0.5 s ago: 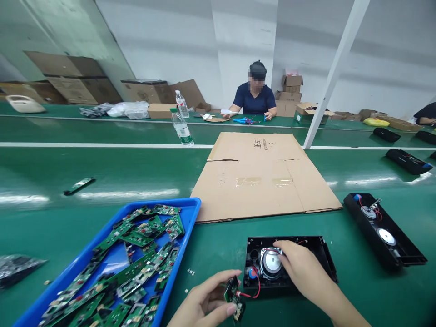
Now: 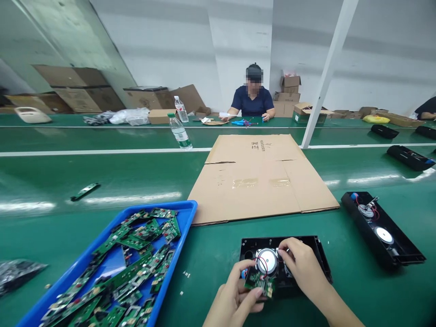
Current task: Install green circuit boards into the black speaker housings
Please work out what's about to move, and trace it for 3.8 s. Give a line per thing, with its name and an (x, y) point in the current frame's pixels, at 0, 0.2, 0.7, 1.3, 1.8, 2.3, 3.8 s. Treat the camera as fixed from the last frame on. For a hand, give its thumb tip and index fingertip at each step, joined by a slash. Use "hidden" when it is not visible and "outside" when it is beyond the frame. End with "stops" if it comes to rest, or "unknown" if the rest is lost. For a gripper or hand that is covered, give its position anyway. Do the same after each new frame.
green circuit board: (260, 284) (261, 263) (264, 266) (260, 269) (265, 262) (263, 258) (266, 263)
left hand: (264, 279)/(256, 266) (262, 262)/(256, 255) (266, 269)/(264, 260) (260, 269)/(265, 265) (266, 265)/(261, 258) (266, 261)/(259, 255) (266, 265)/(266, 255)
right hand: (283, 248)/(280, 254) (279, 255)/(277, 264) (277, 257)/(277, 270) (272, 261)/(269, 264) (307, 242)/(299, 244) (293, 250)/(289, 257) (277, 264)/(274, 272)

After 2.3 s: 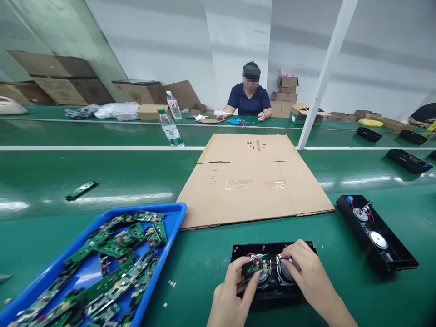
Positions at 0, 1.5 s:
right hand: (286, 257)/(282, 264) (270, 272)/(266, 281)

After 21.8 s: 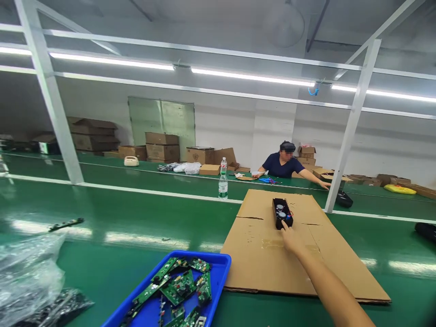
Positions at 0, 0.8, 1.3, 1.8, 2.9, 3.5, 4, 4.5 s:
black speaker housing: (282, 213) (281, 271) outside outside stops
right hand: (281, 240)/(280, 234) (299, 273)/(292, 273) outside outside outside outside outside outside

